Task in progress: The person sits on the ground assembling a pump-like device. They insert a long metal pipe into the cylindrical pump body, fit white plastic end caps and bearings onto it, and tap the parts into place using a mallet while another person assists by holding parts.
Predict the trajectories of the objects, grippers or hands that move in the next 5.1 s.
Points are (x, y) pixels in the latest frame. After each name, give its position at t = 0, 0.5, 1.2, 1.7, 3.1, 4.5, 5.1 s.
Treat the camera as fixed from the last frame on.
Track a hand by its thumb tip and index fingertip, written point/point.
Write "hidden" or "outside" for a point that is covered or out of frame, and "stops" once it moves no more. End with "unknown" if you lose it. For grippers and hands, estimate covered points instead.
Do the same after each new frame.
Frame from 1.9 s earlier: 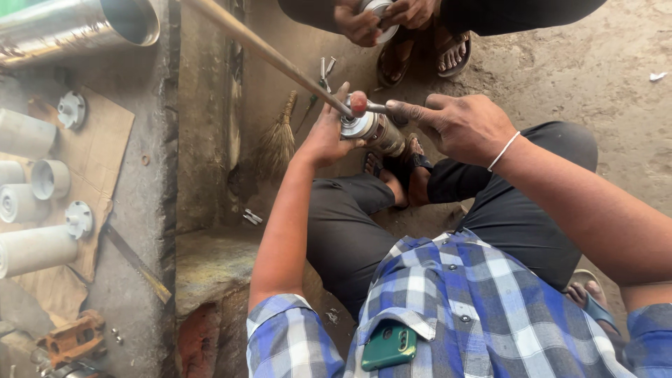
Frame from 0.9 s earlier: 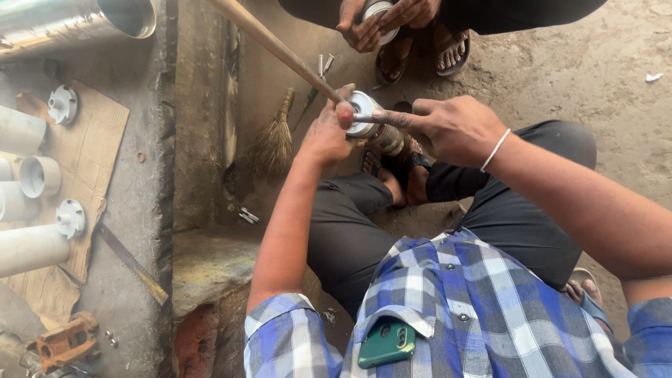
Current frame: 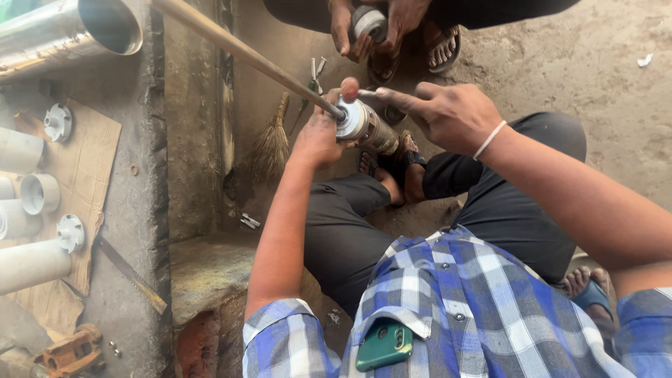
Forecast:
red-tipped mallet: (368, 93) (359, 94) (346, 87) (363, 109) (363, 86) (428, 132) (426, 130)
left hand: (351, 143)/(336, 86) (346, 143)/(335, 88) (337, 143)/(329, 97) (343, 144)/(337, 98) (364, 136)/(335, 90) (344, 147)/(340, 93) (347, 142)/(335, 86)
right hand: (409, 114)/(381, 89) (412, 108)/(371, 88) (398, 103)/(362, 85) (410, 127)/(376, 106) (413, 109)/(379, 83) (442, 153)/(435, 130) (441, 152)/(435, 130)

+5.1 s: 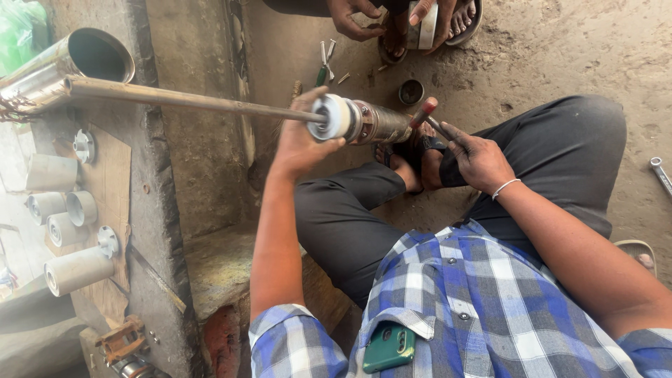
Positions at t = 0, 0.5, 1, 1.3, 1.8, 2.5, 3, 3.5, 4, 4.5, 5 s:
white plastic end cap: (332, 118) (268, 109) (266, 107) (265, 106) (302, 115) (337, 122) (337, 122) (337, 122) (337, 122) (336, 122) (289, 107)
metal pump body with long shaft: (376, 123) (362, 126) (359, 130) (359, 128) (366, 127) (377, 125) (377, 125) (377, 126) (378, 126) (378, 126) (365, 127)
left hand: (343, 146)/(326, 88) (268, 121)/(249, 74) (249, 112)/(245, 73) (248, 111)/(246, 74) (324, 143)/(281, 84) (344, 151)/(329, 95) (351, 152)/(326, 94) (349, 150)/(327, 98) (347, 150)/(327, 97) (351, 147)/(327, 92) (313, 136)/(266, 78)

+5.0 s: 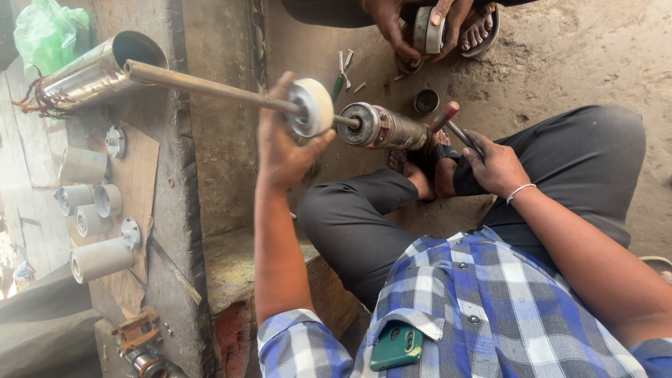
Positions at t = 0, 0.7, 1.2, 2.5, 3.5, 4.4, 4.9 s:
red-tipped mallet: (452, 125) (453, 125) (453, 125) (448, 128) (444, 133) (345, 101) (345, 104)
white plastic end cap: (310, 107) (356, 124) (354, 124) (359, 122) (351, 122) stops
metal pump body with long shaft: (382, 127) (394, 129) (392, 129) (397, 128) (386, 132) stops
left hand: (331, 135)/(289, 79) (365, 154)/(350, 99) (374, 153)/(344, 92) (376, 141)/(358, 118) (370, 137)/(339, 97) (368, 147)/(332, 99) (368, 146)/(335, 100)
right hand: (462, 149)/(465, 128) (460, 148)/(466, 128) (460, 149)/(467, 128) (454, 161)/(466, 153) (453, 150)/(455, 130) (403, 112)/(361, 95) (406, 117)/(362, 102)

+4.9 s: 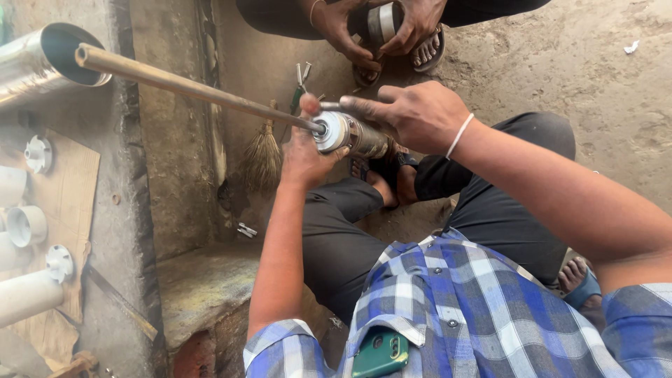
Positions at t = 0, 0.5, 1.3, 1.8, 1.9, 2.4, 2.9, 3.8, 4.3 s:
red-tipped mallet: (328, 106) (348, 124) (330, 124) (389, 97) (389, 95) (347, 100) (325, 95) (338, 137) (341, 117)
white plastic end cap: (330, 130) (327, 126) (325, 124) (330, 122) (334, 120) (333, 124) (333, 124) (345, 118) (342, 119)
metal pump body with long shaft: (362, 139) (347, 146) (329, 149) (333, 145) (342, 154) (350, 145) (348, 147) (350, 150) (348, 156)
left hand: (345, 152)/(311, 105) (318, 126)/(315, 97) (307, 115)/(318, 93) (346, 143)/(303, 99) (353, 143)/(311, 98) (351, 145)/(320, 105) (351, 145)/(316, 101) (344, 145)/(324, 94) (358, 149)/(323, 92)
right hand: (389, 119)/(345, 104) (386, 142)/(359, 118) (368, 144)/(338, 129) (420, 124)/(403, 101) (422, 123)/(405, 100) (388, 113)/(360, 91) (368, 113)/(337, 90) (381, 148)/(348, 130) (379, 135)/(347, 120)

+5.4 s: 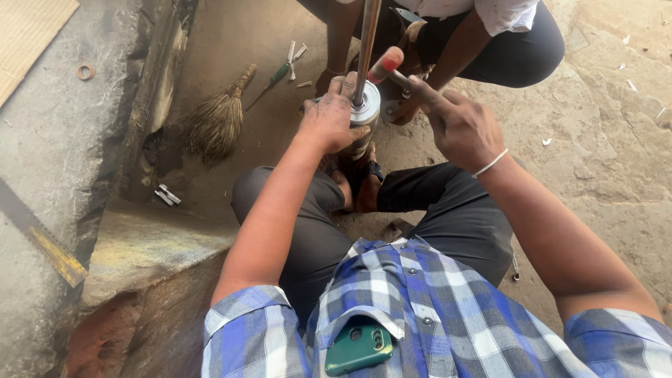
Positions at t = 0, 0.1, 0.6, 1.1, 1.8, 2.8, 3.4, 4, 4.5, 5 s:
red-tipped mallet: (397, 76) (394, 92) (374, 112) (370, 108) (413, 56) (426, 98) (410, 121) (473, 136) (482, 142) (469, 149)
white plastic end cap: (363, 103) (362, 105) (364, 109) (366, 108) (358, 104) (357, 104) (354, 105) (354, 99) outside hidden
metal pump body with long shaft: (359, 136) (359, 140) (359, 137) (359, 138) (359, 135) (358, 137) (356, 140) (358, 134) (352, 117) (352, 117)
left hand: (366, 133)/(352, 69) (365, 133)/(351, 70) (341, 126)/(352, 70) (347, 127)/(357, 68) (364, 134)/(354, 72) (362, 137)/(353, 74) (343, 137)/(350, 76) (365, 129)/(351, 66) outside unknown
right hand: (422, 113)/(408, 82) (423, 118)/(408, 89) (417, 138)/(399, 107) (420, 129)/(403, 101) (420, 103)/(400, 69) (423, 132)/(405, 104) (412, 147)/(393, 119) (439, 157)/(439, 135) (420, 161)/(424, 150) (427, 158)/(426, 165)

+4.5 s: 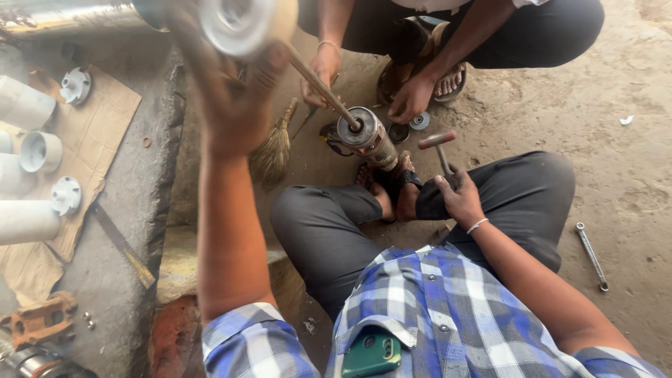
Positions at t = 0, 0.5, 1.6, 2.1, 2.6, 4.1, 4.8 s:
red-tipped mallet: (441, 150) (425, 159) hidden (309, 97) stops
white plastic end cap: (247, 19) hidden (113, 193) stops
right hand: (432, 168)/(437, 156) (443, 163)/(445, 170) (439, 173)/(453, 146) (435, 181)/(439, 163) (429, 183)/(431, 173) (410, 191)/(410, 180) (407, 197)/(406, 187)

